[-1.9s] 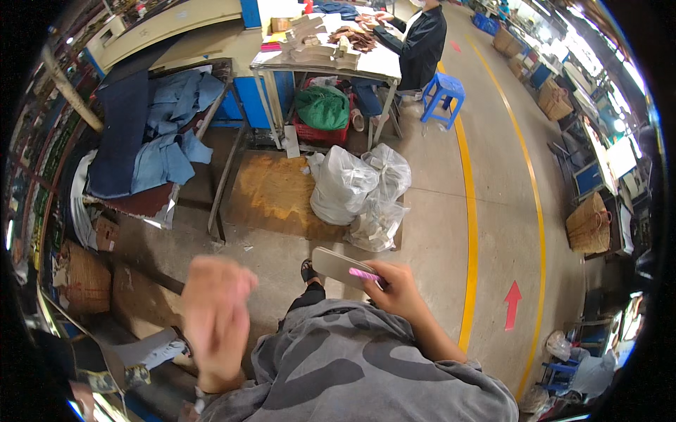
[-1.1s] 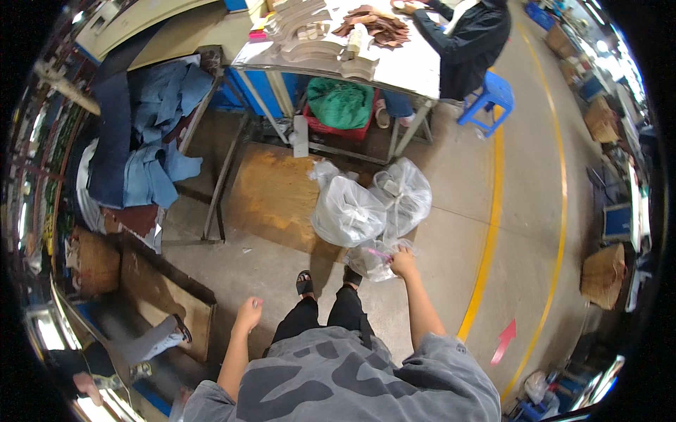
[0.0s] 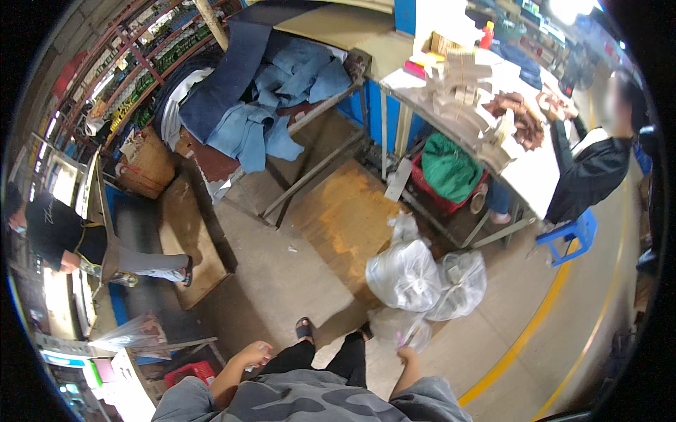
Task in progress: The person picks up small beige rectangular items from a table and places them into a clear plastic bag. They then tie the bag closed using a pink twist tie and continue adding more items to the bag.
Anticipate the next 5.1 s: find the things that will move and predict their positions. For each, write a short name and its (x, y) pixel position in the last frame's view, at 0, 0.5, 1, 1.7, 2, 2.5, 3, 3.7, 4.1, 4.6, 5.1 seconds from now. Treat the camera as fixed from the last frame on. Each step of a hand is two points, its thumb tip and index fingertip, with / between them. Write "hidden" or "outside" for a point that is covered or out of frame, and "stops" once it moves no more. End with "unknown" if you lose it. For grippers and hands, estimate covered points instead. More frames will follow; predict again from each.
clear plastic bag: (401, 329) (380, 341) (274, 232) (180, 139) (178, 129) (200, 143) (184, 129) (178, 129) (185, 130) (184, 128) (190, 134)
pink pen: (409, 338) (384, 340) (300, 198) (169, 135) (161, 152) (222, 145) (196, 110) (172, 126) (185, 112) (187, 133) (185, 129)
plain rounded card: hidden (401, 333) hidden hidden hidden hidden hidden hidden hidden (175, 151) (171, 172)
left hand: (267, 349)/(271, 348) (246, 334)/(249, 334) (221, 294)/(223, 296) (179, 232)/(181, 226) (175, 156)/(178, 154) (181, 158)/(182, 155) (175, 153)/(179, 145) (177, 149)/(179, 153) (178, 146)/(179, 151) (171, 148)/(177, 151) (179, 151)/(183, 158)
right hand: (397, 352)/(398, 354) (377, 347)/(380, 354) (285, 223)/(289, 238) (168, 143)/(180, 145) (162, 153)/(168, 155) (221, 148)/(225, 145) (194, 112)/(197, 114) (175, 127)/(177, 125) (180, 114)/(179, 123) (180, 136)/(180, 141) (178, 136)/(180, 143)

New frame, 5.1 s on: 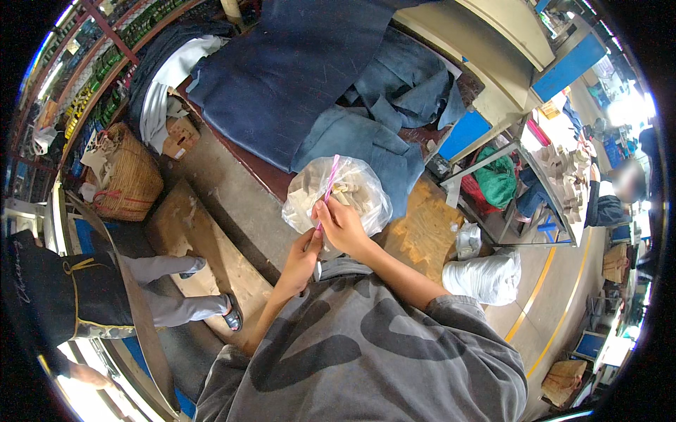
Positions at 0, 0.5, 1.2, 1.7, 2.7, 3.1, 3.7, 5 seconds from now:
pink pen: (328, 190) (315, 192) (374, 229) (372, 230) (381, 231) (375, 231) (363, 225) (577, 200)
white label with handwriting: hidden hidden (311, 213) (309, 212) (311, 210) (320, 212) hidden (298, 201)
left hand: (318, 229)/(326, 239) (322, 231)/(330, 235) (320, 230)/(322, 235) (319, 231)/(323, 234) (321, 229)/(325, 233) (325, 234)/(322, 236) (324, 241)/(322, 240) (298, 209)/(291, 209)
right hand: (318, 205)/(317, 215) (310, 206)/(314, 218) (335, 214)/(340, 215) (327, 216)/(336, 223) (340, 207)/(342, 220) (335, 211)/(342, 228) (328, 215)/(336, 230) (568, 197)/(566, 195)

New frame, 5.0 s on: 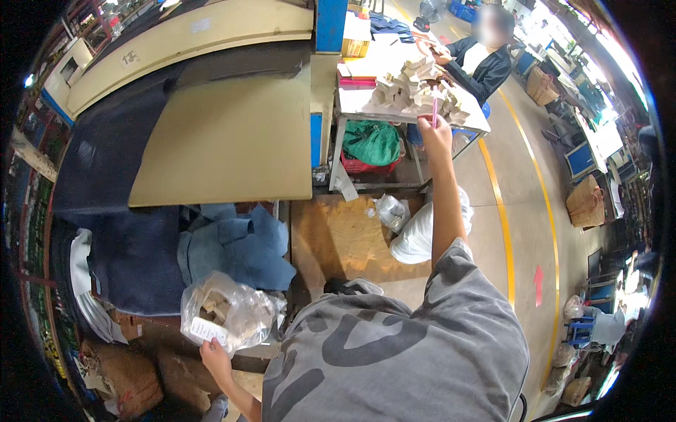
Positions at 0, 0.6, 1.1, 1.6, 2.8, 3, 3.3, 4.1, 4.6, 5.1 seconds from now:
clear plastic bag: (230, 313) (224, 322) (227, 318) (224, 314) (208, 333) (211, 322) (200, 328) (236, 327) (234, 310) (237, 311)
pink pen: (435, 112) (409, 52) (434, 100) hidden (187, 289) (207, 271) (189, 262) (360, 175) hidden hidden
white label with handwriting: (209, 331) (181, 364) (189, 355) (179, 346) (191, 355) (197, 346) (155, 355) (180, 363) (196, 332) (193, 321)
plain rounded card: hidden hidden hidden hidden hidden hidden (196, 382) (221, 394) (215, 381) (208, 367)
banded bundle of beige pieces: hidden (437, 74) (430, 79) (315, 111) (204, 324) (208, 318) (208, 334) hidden hidden hidden
left hand: (213, 338)/(212, 339) (187, 366)/(189, 359) (193, 357)/(193, 353) (189, 352)/(193, 356) (197, 364)/(201, 360) (203, 356)/(206, 354) (172, 365)/(170, 360) (189, 362)/(195, 362) (200, 329)/(206, 334) (192, 326)/(198, 331)
right hand: (422, 120)/(420, 119) (401, 56)/(419, 63) (451, 78)/(443, 79) (349, 100)/(321, 95) (193, 294)/(182, 274) (217, 281)/(219, 262) (209, 280)/(223, 279) (373, 191)/(378, 176) (445, 99)/(460, 102) (457, 102)/(463, 101)

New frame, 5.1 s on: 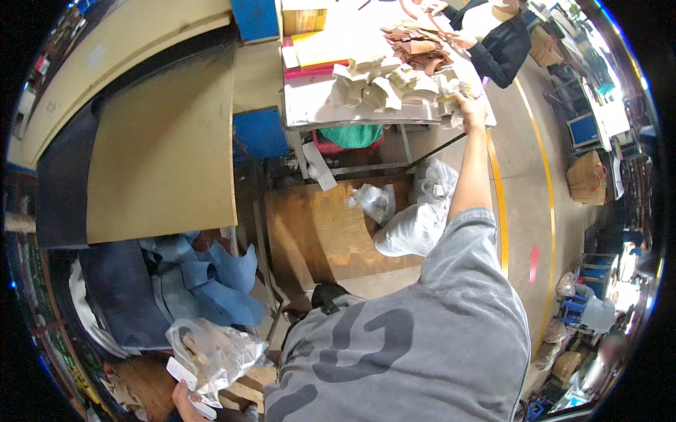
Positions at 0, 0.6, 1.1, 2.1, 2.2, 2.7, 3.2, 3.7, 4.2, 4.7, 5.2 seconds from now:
clear plastic bag: (217, 356) (213, 375) (219, 390) (198, 392) (197, 393) (210, 393) (215, 372) (212, 370) (214, 370) (216, 366) (219, 390)
pink pen: hidden (386, 246) (179, 387) (160, 336) (178, 346) (203, 359) (315, 252) (374, 182) (403, 145) (283, 236) (128, 357)
white label with handwriting: (182, 372) (181, 406) (209, 417) (199, 419) outside (201, 411) (203, 410) (206, 408) (207, 406) (207, 411) (208, 416)
plain rounded card: (204, 408) outside outside outside outside outside outside outside (237, 419) (247, 416) outside
banded bundle of long beige pieces: (456, 95) (266, 226) outside (181, 418) (181, 415) (190, 410) (208, 373) (209, 373) (209, 373) (209, 373) hidden
banded bundle of curved beige pieces: (414, 84) (414, 84) (414, 84) (414, 84) (414, 84) (414, 84) (414, 84) (402, 83) (402, 107) (378, 157) (156, 409)
left hand: (183, 378)/(189, 379) (186, 414)/(191, 411) outside/(211, 420) outside outside (203, 420)/(206, 415) (205, 415)/(210, 415) (204, 403)/(209, 401) (205, 411)/(210, 407) (217, 412)/(221, 410) outside/(214, 416)
right hand: (454, 92)/(463, 89) (402, 184)/(384, 166) (208, 407)/(195, 394) (174, 352)/(177, 333) (181, 353)/(188, 339) (209, 369)/(224, 365) (304, 262)/(299, 269) (386, 69)/(411, 78) (407, 105)/(404, 105) (401, 173)/(386, 145) (190, 380)/(151, 367)

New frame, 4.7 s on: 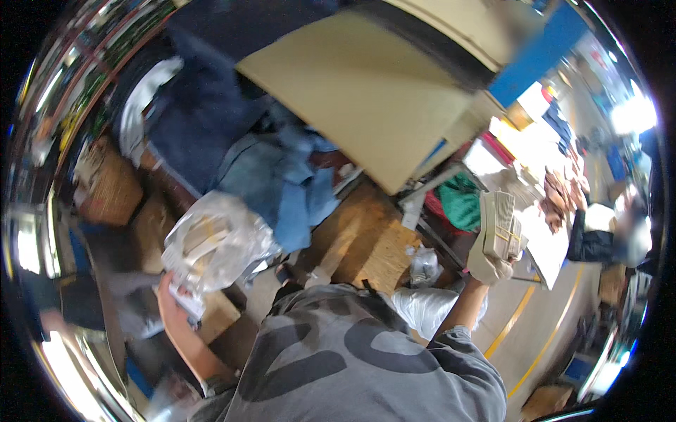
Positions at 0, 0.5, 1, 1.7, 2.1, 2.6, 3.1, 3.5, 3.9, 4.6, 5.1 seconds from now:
clear plastic bag: (217, 243) (204, 260) (199, 245) (191, 237) (201, 261) (216, 257) (218, 253) (216, 256) (222, 258) (205, 270) (192, 273)
pink pen: (420, 217) (205, 146) (201, 245) (258, 209) (234, 246) (251, 265) hidden hidden hidden (283, 169) (190, 234)
white label with handwriting: (164, 262) (160, 266) (152, 236) (133, 223) (156, 246) (185, 237) (171, 240) (169, 245) (171, 238) (156, 255) (155, 241)
plain rounded card: (188, 302) (174, 305) (163, 280) (151, 272) (154, 291) hidden hidden hidden hidden (162, 293) (159, 284)
banded bundle of curved beige pieces: (496, 234) (142, 215) (154, 258) (145, 251) (161, 269) hidden hidden hidden hidden (159, 283) hidden
banded bundle of wide beige pieces: (521, 186) (521, 186) (521, 186) (521, 186) (521, 186) (521, 186) (514, 185) (511, 183) (510, 228) (249, 215) (179, 275)
left hand: (169, 272)/(172, 274) (156, 275)/(164, 271) (147, 245)/(154, 242) (131, 234)/(142, 239) (148, 255)/(155, 254) (174, 241)/(177, 244) (167, 248)/(165, 257) (165, 251)/(164, 260) (162, 245)/(166, 250) (148, 260)/(158, 255) (148, 248)/(158, 247)
right hand: (497, 256)/(500, 234) (237, 227)/(207, 177) (225, 261)/(207, 242) (243, 222)/(248, 232) (229, 257)/(245, 262) (271, 273)/(268, 269) (523, 177)/(521, 200) (526, 168)/(520, 183) (528, 244)/(521, 227) (303, 221)/(280, 187) (193, 255)/(198, 235)

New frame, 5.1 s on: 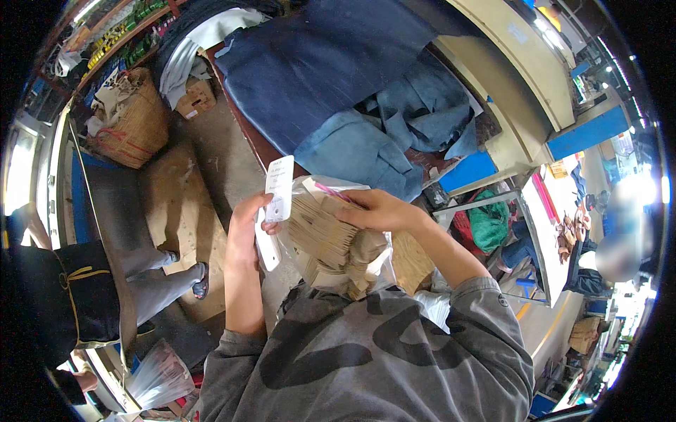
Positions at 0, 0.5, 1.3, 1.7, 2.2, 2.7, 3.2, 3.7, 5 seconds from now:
clear plastic bag: (333, 237) (339, 239) (341, 220) (343, 206) (320, 205) (326, 218) (330, 205) (333, 206) (340, 216)
pink pen: (333, 192) (335, 204) (399, 236) (411, 207) (411, 200) (364, 168) (289, 226) (328, 182) (345, 150)
white label with handwriting: (279, 189) (293, 168) (287, 197) (297, 190) (243, 191) (269, 226) (289, 236) (312, 206) (338, 175)
plain rounded card: (267, 247) (279, 228) (269, 242) (265, 248) (250, 257) (250, 293) hidden hidden hidden
banded bundle of wide beige pieces: (330, 237) (345, 245) (357, 202) (372, 186) (343, 192) (329, 214) (323, 192) (312, 188) (344, 203)
left hand: (266, 196)/(278, 198) (281, 174)/(289, 181) (285, 211)/(285, 206) (288, 198)/(291, 202) (239, 204)/(248, 211) (261, 237)/(259, 241) (271, 235)/(272, 231) (277, 229)/(280, 235) (303, 181)/(300, 185)
right hand: (341, 216)/(335, 196) (341, 225)/(328, 201) (388, 245)/(395, 251) (401, 217)/(400, 235) (398, 207)/(398, 231) (369, 179)/(378, 175) (312, 236)/(286, 202) (335, 218)/(326, 182) (354, 188)/(363, 161)

